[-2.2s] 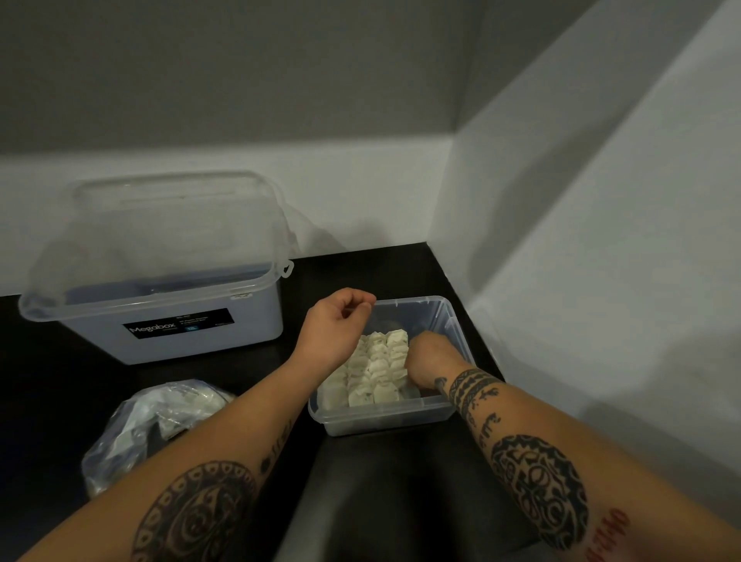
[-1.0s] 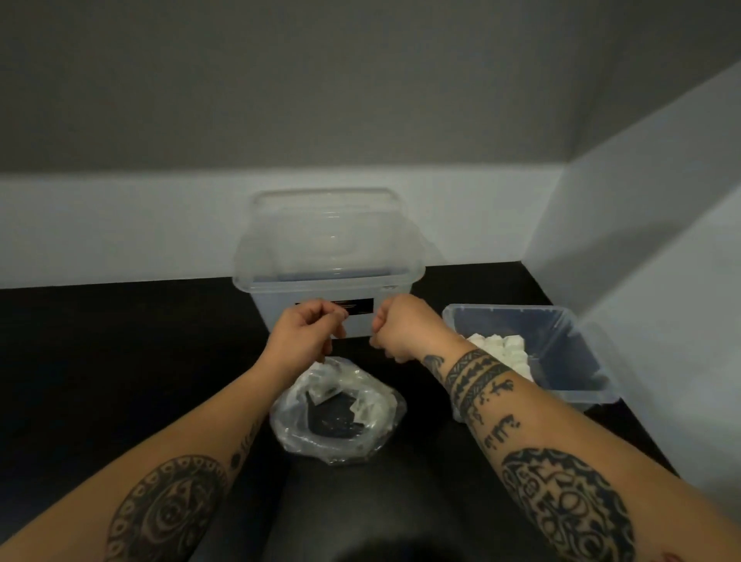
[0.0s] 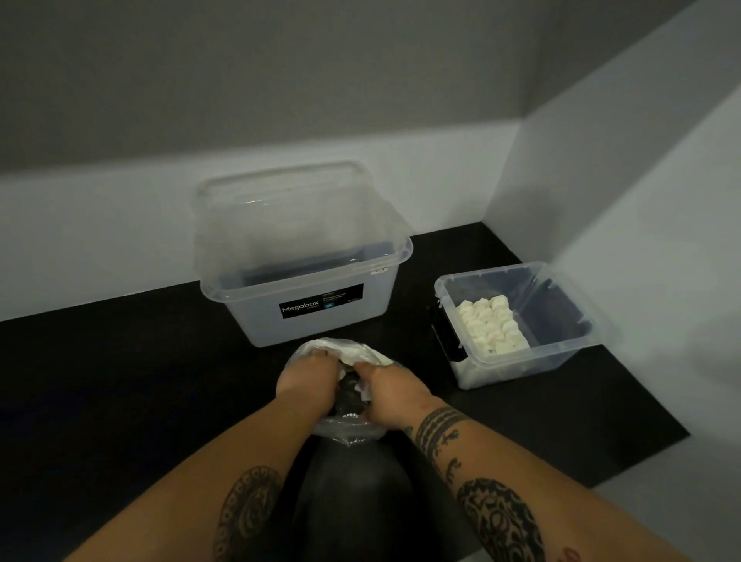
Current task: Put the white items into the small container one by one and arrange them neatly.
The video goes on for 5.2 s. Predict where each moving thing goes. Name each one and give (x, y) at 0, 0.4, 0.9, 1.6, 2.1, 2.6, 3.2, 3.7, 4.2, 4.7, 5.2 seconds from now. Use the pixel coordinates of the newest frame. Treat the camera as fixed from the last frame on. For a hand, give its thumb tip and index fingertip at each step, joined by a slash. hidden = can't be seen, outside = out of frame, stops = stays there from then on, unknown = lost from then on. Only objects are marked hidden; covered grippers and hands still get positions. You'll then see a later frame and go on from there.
clear plastic bag: (347, 394) (344, 388) (333, 376) (332, 373) (335, 385) (344, 364) stops
bunch of white sachets: (348, 369) (339, 362) (344, 364) (345, 363) (319, 336) (362, 303) (474, 256) (502, 255) (489, 266) stops
white sachet: hidden hidden hidden hidden hidden hidden (497, 242) (523, 263) hidden hidden hidden
left hand: (331, 386)/(327, 361) (325, 364)/(330, 355) (332, 354)/(330, 350) (358, 372)/(348, 360) (331, 334)/(326, 325) (381, 292)/(385, 279) (502, 243)/(486, 239) (522, 263)/(514, 245) (505, 264)/(497, 253) (503, 264)/(494, 253) (499, 265)/(488, 252)
right hand: (361, 409)/(356, 366) (370, 377)/(359, 349) (371, 365)/(371, 354) (358, 357)/(363, 345) (362, 348)/(370, 336) (380, 300)/(387, 294) (504, 241)/(503, 246) (524, 257)/(519, 252) (533, 332)/(523, 326) (524, 344)/(516, 334) (532, 338)/(523, 325)

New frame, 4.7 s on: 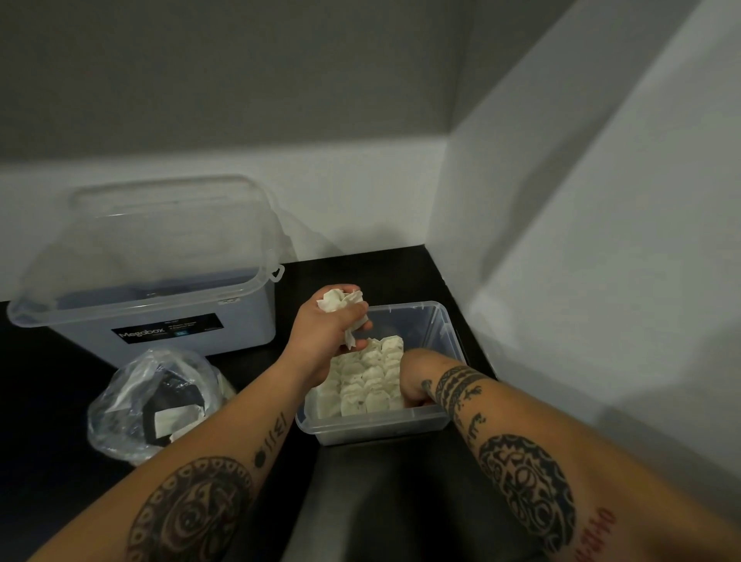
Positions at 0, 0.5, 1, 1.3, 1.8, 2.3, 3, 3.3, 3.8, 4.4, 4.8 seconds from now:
bunch of white sachets: (339, 306) (337, 306) (347, 300) (351, 305) (359, 302) (354, 296) (345, 301) (347, 299) (345, 299) (359, 297) (353, 302)
white sachet: hidden hidden (377, 305) (391, 306) (393, 307) (411, 349) (404, 348) (402, 347) (405, 346) stops
left hand: (366, 305)/(360, 291) (357, 306)/(353, 290) (377, 302)/(379, 296) (382, 307)/(380, 290) (396, 308)/(387, 290) (380, 303)/(366, 282) (369, 303)/(359, 288) (368, 302)/(358, 287) (368, 302)/(356, 287) (378, 299)/(382, 297) (377, 299)/(373, 297)
right hand: (406, 397)/(409, 382) (410, 391)/(413, 373) (376, 300)/(377, 291) (391, 309)/(392, 291) (390, 314)/(386, 292) (414, 331)/(409, 330) (415, 336)/(408, 327) (416, 349)/(419, 334) (399, 365)/(401, 352) (392, 296)/(387, 297) (410, 310)/(408, 277)

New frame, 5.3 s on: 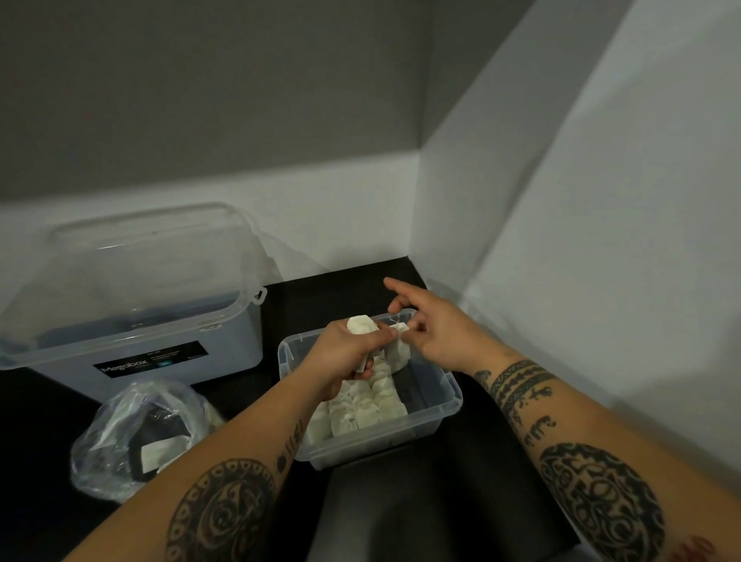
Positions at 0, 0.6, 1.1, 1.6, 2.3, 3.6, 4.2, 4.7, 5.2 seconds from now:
bunch of white sachets: (361, 327) (383, 344) (383, 340) (372, 326) (393, 307) (437, 303) (441, 302) (417, 305) (417, 305)
white sachet: (397, 344) (403, 357) (402, 358) (400, 365) (400, 365) (406, 360) (404, 361) stops
left hand: (393, 333)/(390, 333) (396, 349)/(389, 355) (388, 347)/(387, 356) (370, 323)/(388, 321) (385, 295)/(396, 303) (403, 355)/(400, 359) (399, 353)/(392, 345) (388, 291)/(389, 282) (366, 303)/(368, 302)
right hand: (404, 332)/(386, 278) (415, 322)/(412, 299) (414, 321)/(413, 301) (397, 311)/(393, 307) (386, 305)/(381, 309) (425, 300)/(436, 287) (423, 300)/(435, 287) (392, 315)/(395, 295) (390, 313)/(391, 302)

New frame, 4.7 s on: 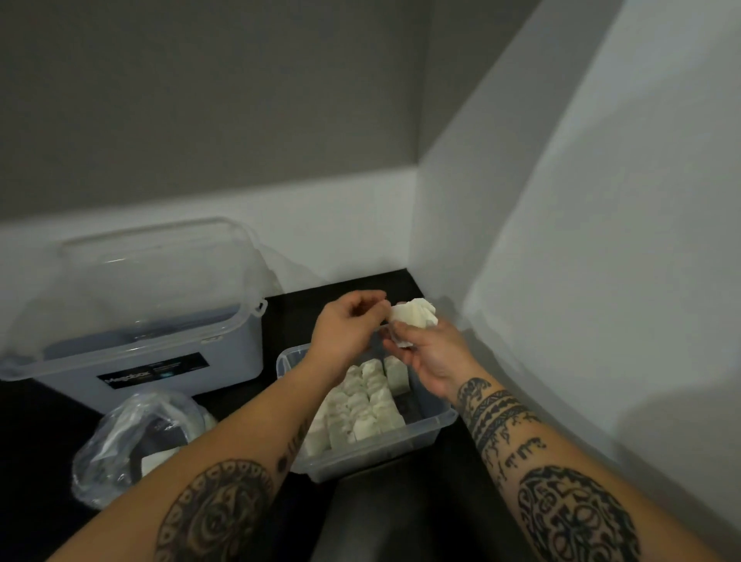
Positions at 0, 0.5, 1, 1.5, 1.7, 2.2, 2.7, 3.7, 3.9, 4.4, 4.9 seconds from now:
bunch of white sachets: (413, 316) (413, 316) (414, 310) (420, 315) (444, 314) (441, 314) (441, 314) (391, 337) (390, 333) (413, 313) (437, 318)
white sachet: hidden (378, 318) (381, 332) (387, 335) (390, 349) (399, 372) (398, 377) hidden hidden (397, 381) hidden
white sachet: hidden hidden hidden hidden hidden hidden hidden hidden hidden (388, 319) (396, 372)
left hand: (385, 303)/(386, 294) (364, 315)/(366, 313) (378, 317)/(381, 313) (384, 322)/(384, 321) (384, 337)/(384, 335) (398, 367)/(395, 368) (393, 379)/(391, 373) (394, 324)/(388, 320) (384, 314)/(385, 309) (380, 303)/(379, 305) (389, 365)/(389, 364)
right hand: (389, 326)/(392, 307) (387, 324)/(388, 313) (389, 324)/(394, 311) (397, 320)/(399, 311) (420, 312)/(425, 305) (419, 310)/(431, 301) (419, 311)/(429, 301) (416, 295)/(366, 319) (392, 311)/(369, 317) (396, 307)/(392, 303) (432, 307)/(430, 305)

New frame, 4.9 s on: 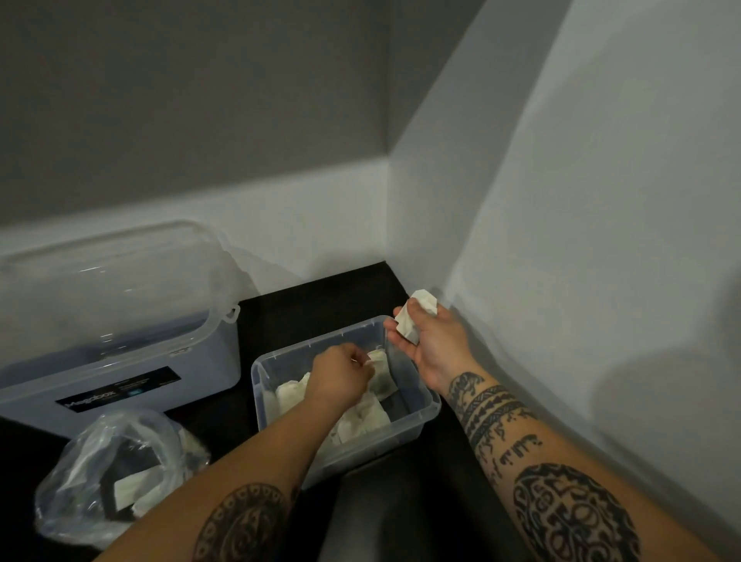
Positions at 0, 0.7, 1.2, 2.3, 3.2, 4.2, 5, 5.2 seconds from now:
bunch of white sachets: (416, 313) (419, 311) (398, 318) (393, 310) hidden hidden hidden hidden
white sachet: hidden hidden hidden (363, 315) (389, 382) (390, 396) stops
white sachet: hidden hidden hidden hidden (413, 318) (407, 317) (372, 348) (378, 363)
left hand: (370, 364)/(370, 362) (374, 376)/(373, 376) (365, 321)/(366, 322) (355, 304)/(355, 297) (380, 374)/(384, 374) (366, 356)/(371, 351) (379, 337)/(375, 335) (382, 354)/(380, 354)
right hand: (410, 301)/(408, 300) (413, 298)/(410, 297) (403, 293)/(392, 303) (386, 302)/(379, 301) (414, 304)/(411, 301) (406, 309)/(404, 302) (405, 312)/(406, 300) (399, 334)/(401, 311)

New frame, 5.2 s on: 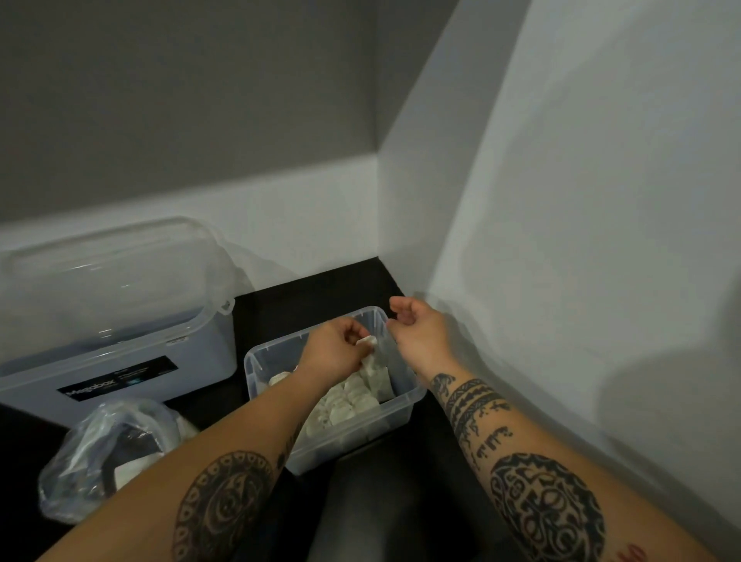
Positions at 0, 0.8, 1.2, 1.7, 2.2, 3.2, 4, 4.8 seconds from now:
clear plastic bag: (110, 457) (110, 457) (110, 457) (110, 457) (110, 457) (136, 450) (126, 499) (132, 506)
white sachet: (367, 350) (383, 380) stops
small bunch of white sachets: (135, 469) (135, 469) (135, 469) (135, 469) (135, 469) (146, 457) (134, 475) (136, 443)
left hand: (371, 341)/(370, 341) (380, 376)/(379, 371) (381, 378)/(376, 368) (320, 306)/(324, 302) (80, 389)/(82, 394) (151, 454)/(152, 459) (152, 451)/(157, 450) (127, 437)/(120, 457)
right hand: (387, 321)/(389, 300) (397, 326)/(391, 314) (396, 326)/(391, 314) (349, 304)/(340, 292) (111, 409)/(107, 400) (178, 438)/(193, 410) (162, 455)/(176, 425) (166, 432)/(137, 432)

